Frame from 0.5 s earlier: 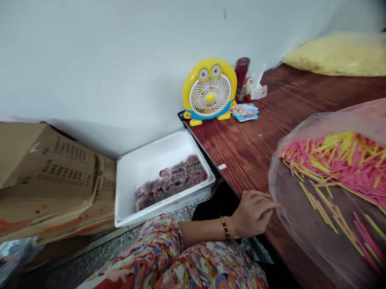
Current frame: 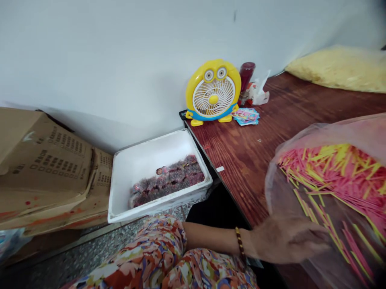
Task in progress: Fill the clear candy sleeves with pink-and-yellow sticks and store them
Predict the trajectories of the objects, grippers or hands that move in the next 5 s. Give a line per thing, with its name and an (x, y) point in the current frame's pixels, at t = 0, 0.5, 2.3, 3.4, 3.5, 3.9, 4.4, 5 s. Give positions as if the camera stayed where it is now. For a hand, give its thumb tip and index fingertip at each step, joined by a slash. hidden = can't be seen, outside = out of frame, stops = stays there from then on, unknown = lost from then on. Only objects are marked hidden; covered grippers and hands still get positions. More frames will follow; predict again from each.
stack of cartoon-printed candy sleeves: hidden (287, 223) (288, 203) (352, 170) (317, 181) (289, 195) (281, 189) (286, 193)
large plastic bag of pink-and-yellow sticks: (338, 185) (338, 185) (338, 185) outside outside outside outside outside
left hand: (325, 250)/(336, 234) (269, 196)/(284, 208) (289, 201)/(282, 186) (343, 171)/(326, 155) (318, 180)/(303, 165) (292, 194)/(289, 184) (282, 188)/(277, 176) (292, 176)/(286, 177)

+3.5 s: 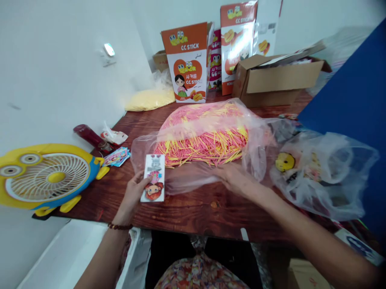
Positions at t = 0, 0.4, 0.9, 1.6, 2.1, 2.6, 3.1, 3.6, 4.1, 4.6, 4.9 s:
stack of cartoon-printed candy sleeves: (153, 177) (160, 193) (163, 188) (159, 193) stops
large plastic bag of pink-and-yellow sticks: (202, 144) (204, 150) (196, 153) stops
clear candy sleeve with cartoon girl: hidden hidden hidden (159, 193) (171, 200) (184, 206) (189, 213) (190, 219) stops
left hand: (155, 175)/(152, 170) (162, 190)/(162, 182) (166, 186)/(160, 181) (157, 178)/(157, 181) (180, 184)/(177, 186) (192, 188)/(191, 198) (194, 192)/(193, 202) (194, 199)/(193, 209) (192, 201)/(193, 210) stops
right hand: (217, 173)/(212, 175) (220, 202)/(215, 196) (218, 201)/(215, 197) (214, 200)/(211, 194) (184, 176)/(185, 180) (196, 186)/(202, 193) (231, 157)/(231, 157) (233, 157)/(231, 157) (223, 152)/(226, 156) (222, 151)/(223, 155) (220, 159)/(219, 159)

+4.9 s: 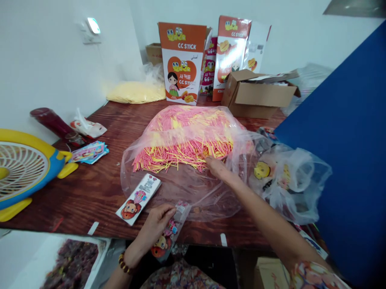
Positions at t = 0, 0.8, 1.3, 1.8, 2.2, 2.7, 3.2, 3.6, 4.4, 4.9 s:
clear candy sleeve with cartoon girl: (171, 229) (164, 229) (165, 230) (166, 229) (169, 227) (168, 227) (170, 225) (174, 215) (178, 204) (182, 199)
bunch of pink-and-yellow candy sticks: hidden hidden hidden hidden hidden (209, 166) (207, 172) (209, 168) (191, 178) hidden
left hand: (175, 209)/(176, 217) (168, 209)/(169, 216) (169, 209)/(170, 216) (171, 209)/(173, 214) (173, 209)/(175, 214) (173, 209)/(175, 214) (174, 208)/(176, 212) (177, 200)/(179, 203) (180, 189)/(183, 192) (181, 183)/(186, 183)
right hand: (207, 164)/(206, 164) (202, 158)/(203, 161) (205, 151)/(206, 156) (203, 160)/(203, 162) (202, 165)/(201, 167) (205, 167)/(203, 168) (204, 171)/(202, 172) (208, 162)/(206, 161) (188, 174)/(184, 173) unknown

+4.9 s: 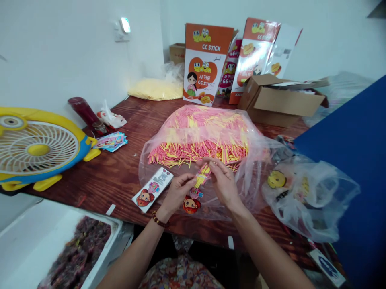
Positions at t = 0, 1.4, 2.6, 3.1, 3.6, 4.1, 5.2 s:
clear candy sleeve with cartoon girl: (195, 195) (184, 180) (197, 192) (196, 192) (195, 191) (197, 193) (193, 190)
bunch of pink-and-yellow candy sticks: hidden (189, 170) (200, 176) (200, 178) (200, 178) (200, 178) (195, 179)
left hand: (197, 180)/(200, 180) (185, 169)/(191, 168) (200, 178)/(202, 174) (204, 184)/(203, 185) (203, 183)/(203, 182) (203, 186)/(201, 186) (196, 181)/(197, 179)

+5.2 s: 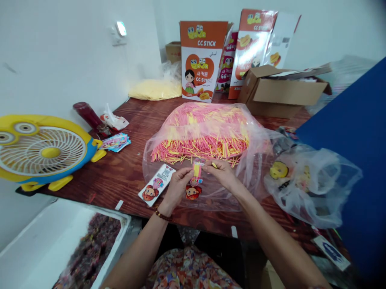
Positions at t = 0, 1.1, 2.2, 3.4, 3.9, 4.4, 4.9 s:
clear candy sleeve with cartoon girl: hidden hidden hidden hidden (160, 184) (167, 186) (185, 195)
left hand: (198, 173)/(199, 171) (201, 182)/(200, 181) (192, 190)/(196, 180) (167, 171)/(163, 166) (164, 169)/(163, 170) (169, 167)/(166, 166) (192, 177)/(188, 179)
right hand: (204, 166)/(205, 170) (201, 170)/(204, 174) (211, 167)/(213, 170) (223, 155)/(223, 159) (221, 165)/(219, 164) (221, 169)/(219, 168) (221, 168)/(218, 169)

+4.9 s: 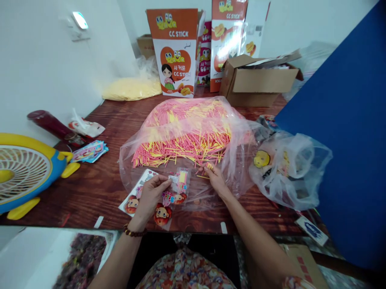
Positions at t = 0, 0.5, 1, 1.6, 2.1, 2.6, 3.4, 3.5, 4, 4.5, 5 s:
clear candy sleeve with cartoon girl: (166, 201) (172, 205) (173, 201) (176, 200) (173, 189) (173, 186) (172, 190) (172, 190) (174, 192) (179, 186) (179, 186)
bunch of pink-and-yellow candy sticks: (209, 167) (183, 174) (197, 160) (188, 170) (175, 176) (174, 174) (173, 175) (172, 176) (175, 181) (181, 176) (181, 176)
left hand: (173, 181)/(170, 183) (179, 184)/(177, 189) (178, 185)/(180, 191) (179, 183)/(181, 187) (175, 174)/(178, 173) (170, 173)/(174, 171) (175, 181)/(173, 183) (175, 182)/(173, 184) (174, 187)/(174, 186) (170, 189)/(171, 180) (164, 188)/(166, 182)
right hand: (205, 166)/(202, 167) (183, 174)/(182, 178) (191, 163)/(190, 166) (184, 168)/(182, 167) (182, 175)/(178, 166) (181, 170)/(181, 174) (178, 172)/(181, 172) (177, 176)/(179, 175) (178, 182)/(180, 187) (196, 164)/(198, 168) (197, 156)/(198, 155)

